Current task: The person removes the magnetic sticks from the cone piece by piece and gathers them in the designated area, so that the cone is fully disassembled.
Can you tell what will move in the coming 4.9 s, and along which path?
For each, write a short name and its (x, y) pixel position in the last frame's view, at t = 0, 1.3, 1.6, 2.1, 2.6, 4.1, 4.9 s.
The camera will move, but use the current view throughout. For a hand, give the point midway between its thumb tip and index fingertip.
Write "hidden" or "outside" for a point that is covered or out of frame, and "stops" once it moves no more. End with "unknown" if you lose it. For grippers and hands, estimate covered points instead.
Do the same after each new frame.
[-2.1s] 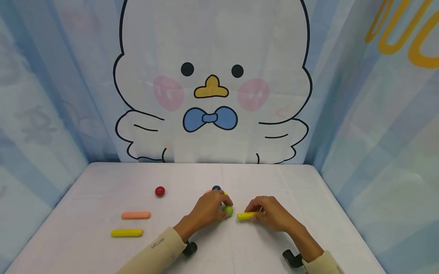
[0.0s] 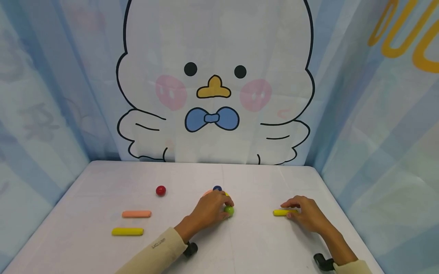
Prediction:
curved yellow magnetic stick: hidden (217, 218) (217, 218) (217, 218) (218, 219) (221, 221) (230, 223)
left hand: (232, 209) (209, 207) (208, 209) (210, 211) (211, 211) (209, 209) (202, 207)
right hand: (284, 210) (241, 207) (232, 210) (219, 214) (216, 217) (227, 207) (230, 207)

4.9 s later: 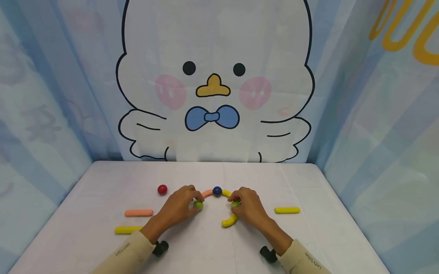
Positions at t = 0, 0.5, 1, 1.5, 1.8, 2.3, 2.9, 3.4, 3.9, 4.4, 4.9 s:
curved yellow magnetic stick: (231, 221) (237, 221) (240, 221) (240, 220) (240, 220) (240, 219) (241, 220) (245, 220) (248, 222) (259, 218) (271, 218)
left hand: (203, 205) (199, 202) (198, 201) (210, 198) (222, 198) (238, 201) stops
right hand: (231, 205) (233, 204) (233, 204) (237, 199) (241, 202) (241, 211) (239, 213) (244, 213) (246, 213) (258, 212) (270, 213)

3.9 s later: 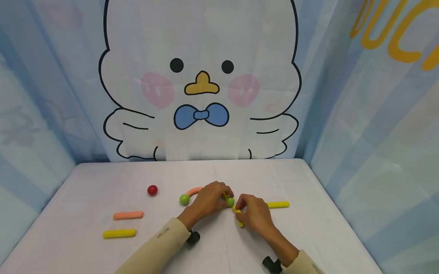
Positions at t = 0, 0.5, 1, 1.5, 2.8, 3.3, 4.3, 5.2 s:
curved yellow magnetic stick: (239, 218) (251, 214) (262, 214) (269, 218) (274, 226) hidden hidden (274, 220)
green magnetic ball: (229, 202) (229, 201) (230, 201) (230, 201) (229, 203) (229, 204) (229, 204) (223, 215)
left hand: (231, 200) (231, 200) (232, 200) (232, 200) (231, 201) (225, 195) (211, 190) (215, 190)
right hand: (237, 210) (250, 209) (261, 209) (268, 212) (266, 212) (254, 207) (234, 198) (227, 198)

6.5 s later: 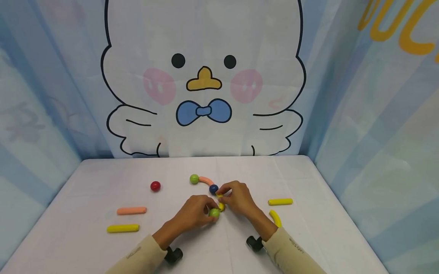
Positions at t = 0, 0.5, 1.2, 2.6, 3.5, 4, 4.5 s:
green magnetic ball: (214, 214) (200, 209) (168, 193) (127, 184) (131, 188) stops
left hand: (219, 214) (205, 208) (172, 193) (131, 185) (134, 187) (138, 181) (178, 177)

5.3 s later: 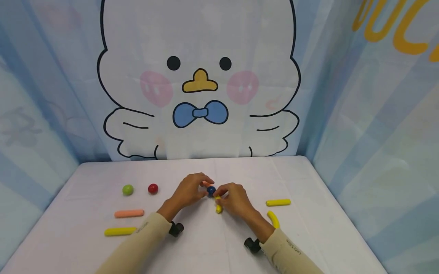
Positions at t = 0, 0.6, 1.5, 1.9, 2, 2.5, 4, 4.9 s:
curved yellow magnetic stick: (219, 202) (219, 203) (225, 206) (233, 206) (237, 207) (255, 213) (262, 227) (263, 233)
left hand: (212, 188) (213, 190) (212, 190) (213, 190) (212, 191) (212, 190) (214, 192) (212, 198)
right hand: (216, 198) (219, 198) (223, 199) (231, 199) (236, 201) (253, 206) (259, 217) (241, 202)

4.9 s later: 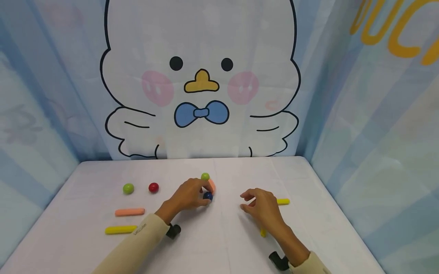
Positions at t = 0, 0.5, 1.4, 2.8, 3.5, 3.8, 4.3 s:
dark blue magnetic ball: (208, 196) (206, 197) (207, 197) (189, 200) (154, 198) (136, 197) (125, 200)
left hand: (213, 197) (212, 197) (212, 197) (193, 200) (159, 198) (142, 197) (130, 199)
right hand: (241, 201) (225, 188) (211, 178) stops

